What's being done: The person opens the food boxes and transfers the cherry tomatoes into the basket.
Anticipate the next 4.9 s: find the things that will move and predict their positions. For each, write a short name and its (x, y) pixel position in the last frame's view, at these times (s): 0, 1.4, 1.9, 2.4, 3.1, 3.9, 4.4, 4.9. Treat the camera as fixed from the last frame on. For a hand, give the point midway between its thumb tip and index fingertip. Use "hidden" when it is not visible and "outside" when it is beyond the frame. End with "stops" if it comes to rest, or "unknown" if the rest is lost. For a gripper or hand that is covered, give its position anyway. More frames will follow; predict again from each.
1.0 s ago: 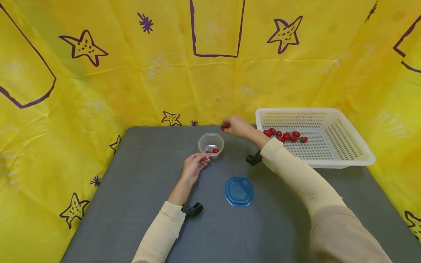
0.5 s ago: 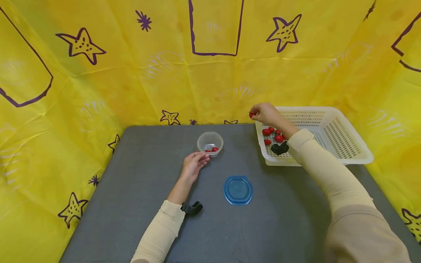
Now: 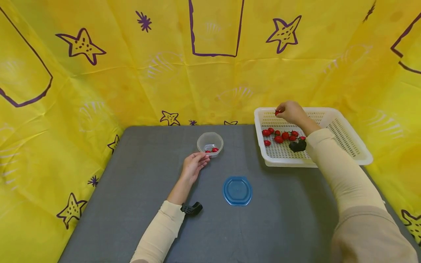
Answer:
red cherry tomato: (278, 112) (299, 133) stops
red cherry tomato: (215, 150) (215, 150) (215, 150) (215, 150) (215, 150) (215, 150) (214, 145) (212, 140)
right hand: (276, 113) (303, 132) (285, 121) (254, 116) (221, 130) (205, 147) (207, 151) (207, 151)

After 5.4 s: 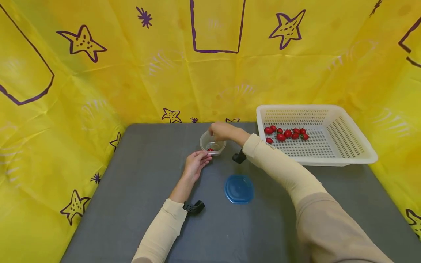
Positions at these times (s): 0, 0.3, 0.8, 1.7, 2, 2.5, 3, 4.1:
red cherry tomato: (212, 134) (227, 121) (264, 111) (287, 134) (291, 139) hidden hidden (291, 141)
right hand: (211, 137) (226, 124) (261, 114) (291, 133) (290, 134) (275, 122) (253, 118) (213, 137)

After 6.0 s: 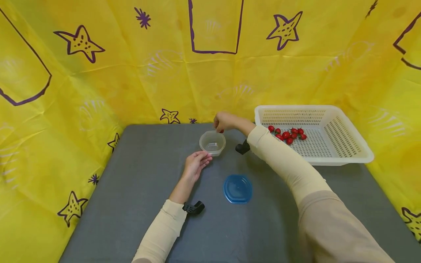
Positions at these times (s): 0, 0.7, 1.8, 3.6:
red cherry tomato: (218, 131) (255, 105) (306, 124) (310, 141)
right hand: (214, 130) (249, 102) (303, 122) unknown

